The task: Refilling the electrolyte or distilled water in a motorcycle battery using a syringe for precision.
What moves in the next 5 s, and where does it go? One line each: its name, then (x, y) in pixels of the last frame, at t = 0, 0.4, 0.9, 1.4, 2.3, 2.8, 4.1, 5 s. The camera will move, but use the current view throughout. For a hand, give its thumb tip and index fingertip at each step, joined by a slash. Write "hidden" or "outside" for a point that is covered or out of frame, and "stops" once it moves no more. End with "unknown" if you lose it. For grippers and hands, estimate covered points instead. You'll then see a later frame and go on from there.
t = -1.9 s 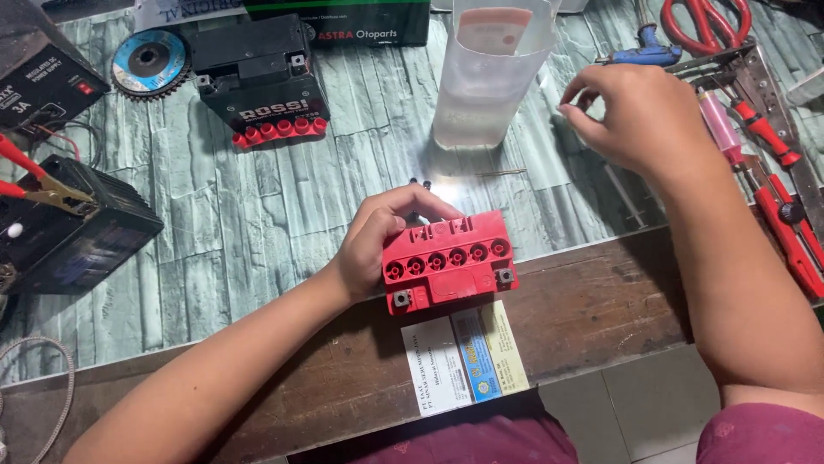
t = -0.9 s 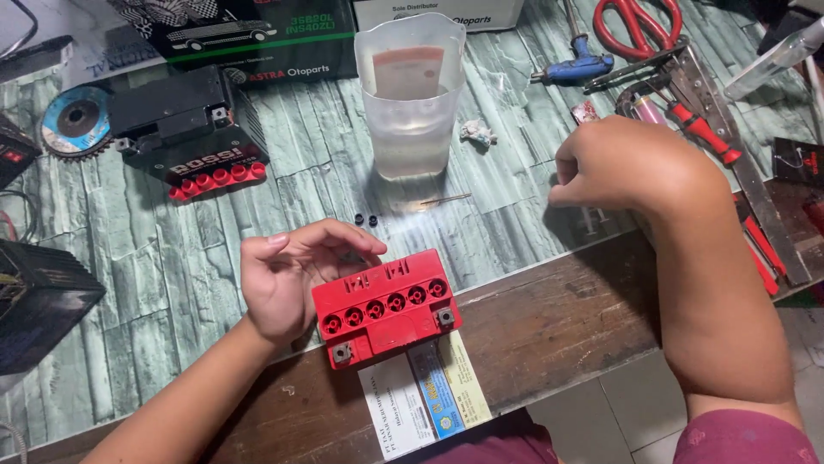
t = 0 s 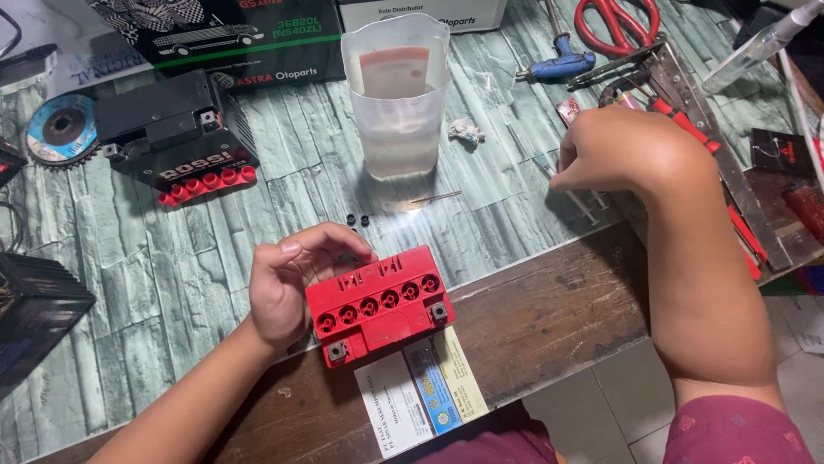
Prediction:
thin clear syringe with white plunger: (596, 197) (568, 112) outside outside outside (398, 29) (405, 44) (399, 52)
left hand: (287, 241)/(364, 253) (329, 221)/(362, 223) (509, 44)/outside outside (409, 25)/(404, 17) (384, 41)/(382, 52) (385, 54)/(389, 70) (406, 54)/(389, 70)
right hand: (565, 188)/(579, 192) (578, 99)/(565, 97) outside outside outside (404, 15)/(406, 15) (400, 53)/outside (401, 27)/outside

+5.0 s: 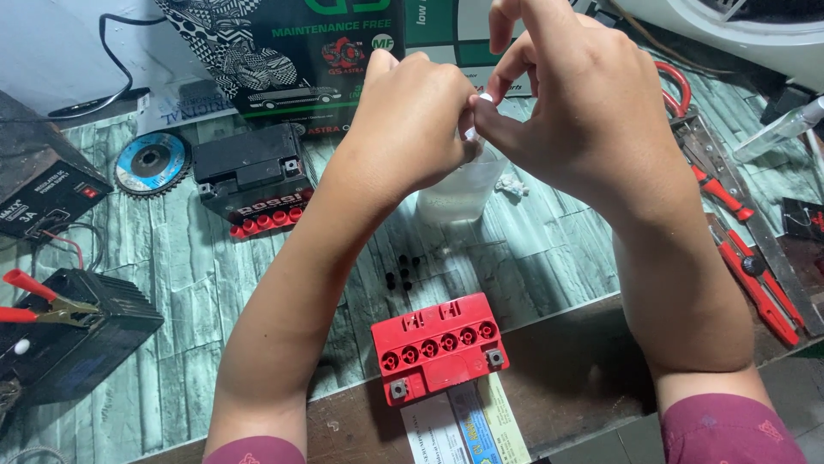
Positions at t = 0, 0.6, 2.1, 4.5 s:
thin clear syringe with white plunger: (474, 126) (475, 130) (480, 123) (653, 297)
left hand: (473, 125)/(456, 136) (474, 132)/(459, 142) (467, 134)/(457, 139) (511, 174)/(491, 103)
right hand: (485, 112)/(503, 41) (482, 82)/(519, 35) (505, 18)/(548, 41) (792, 315)/(646, 288)

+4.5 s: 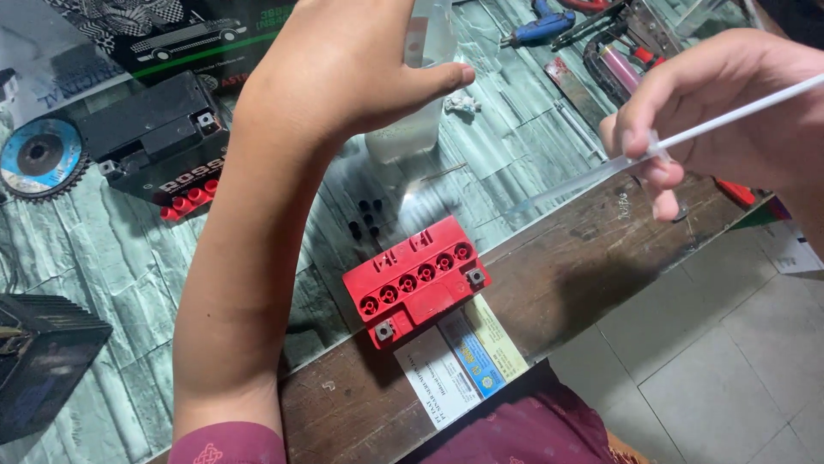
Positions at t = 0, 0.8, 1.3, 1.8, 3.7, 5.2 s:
thin clear syringe with white plunger: (640, 155) (558, 203) (494, 225) (480, 250) (480, 240) (495, 234)
right hand: (811, 107)/(626, 157) (731, 100)/(559, 202) (599, 153)/(498, 233) (553, 225)/(480, 261) (543, 204)/(491, 253) (542, 226)/(486, 250)

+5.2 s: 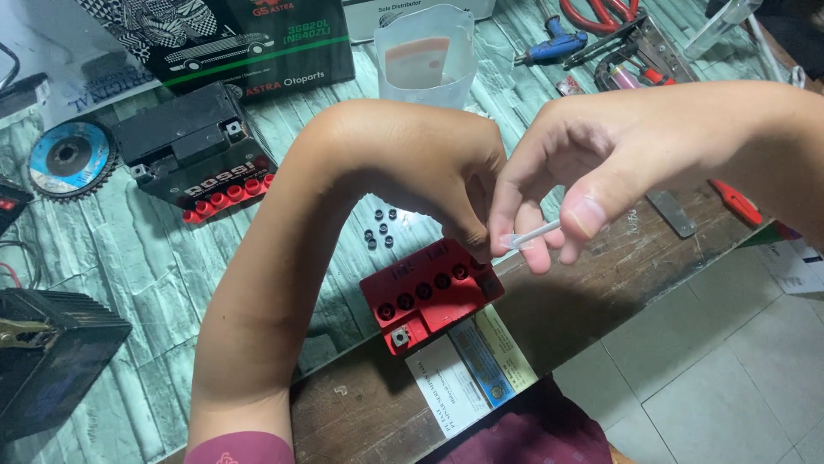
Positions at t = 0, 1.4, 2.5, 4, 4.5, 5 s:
thin clear syringe with white plunger: (511, 242) (510, 248) (508, 249) (496, 260) (496, 260) (505, 254)
left hand: (481, 256)/(488, 253) (482, 259)/(488, 256) (482, 252)/(466, 251) (479, 255)/(463, 242) (480, 253)/(460, 242) (456, 226)/(459, 219)
right hand: (561, 236)/(502, 257) (554, 260)/(511, 264) (534, 256)/(508, 259) (520, 262)/(525, 265) (518, 264)/(527, 268) (540, 257)/(522, 266)

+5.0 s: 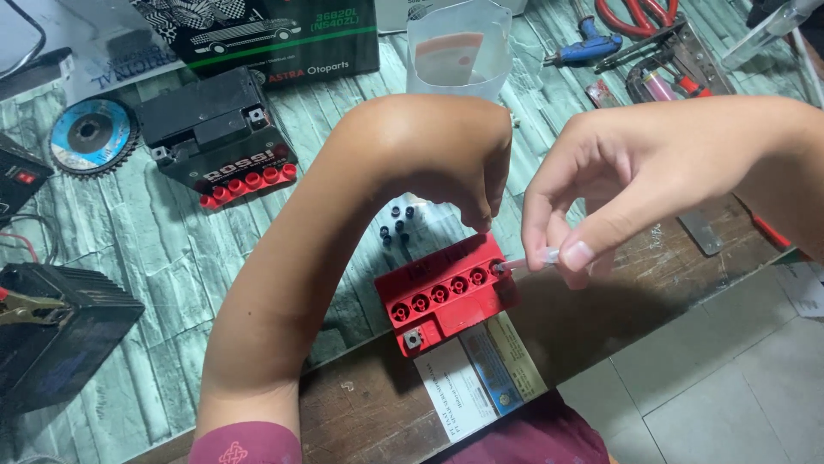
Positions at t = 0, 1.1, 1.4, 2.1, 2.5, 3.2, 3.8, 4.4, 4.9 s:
thin clear syringe with white plunger: (530, 260) (602, 67) outside outside outside (483, 37) (476, 26) (477, 37) (481, 34)
left hand: (478, 228)/(480, 221) (610, 78)/(611, 34) outside outside (525, 26)/(519, 7) (470, 43)/(471, 43) (460, 44)/(444, 56) (465, 48)/(449, 63) (477, 56)/(461, 64)
right hand: (568, 267)/(546, 274) (648, 54)/(646, 62) outside outside outside (494, 19)/(492, 13) (491, 32)/outside (493, 43)/outside (502, 26)/outside

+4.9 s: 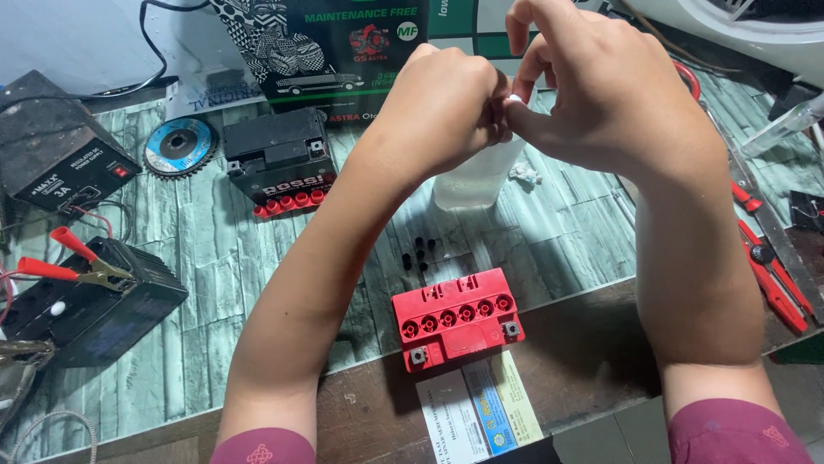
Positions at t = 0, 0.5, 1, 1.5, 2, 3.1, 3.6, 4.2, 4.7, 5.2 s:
thin clear syringe with white plunger: (506, 108) (509, 105) (509, 110) (507, 114) (507, 117) (509, 119) (513, 114) (521, 105) (522, 90) (522, 89)
left hand: (503, 124)/(489, 129) (503, 131)/(492, 131) (509, 134)/(491, 134) (507, 134)/(488, 134) (506, 134)/(487, 134) (506, 136)/(488, 133) (499, 127)/(488, 127) (515, 123)/(503, 114) (506, 121)/(492, 111) (505, 118)/(489, 120)
right hand: (522, 104)/(523, 46) (522, 102)/(531, 38) (529, 88)/(543, 62) (530, 73)/(547, 52) (529, 64)/(550, 49) (537, 46)/(560, 40) (545, 47)/(564, 42) (562, 23)/outside (603, 16)/(616, 14) outside/(559, 35)

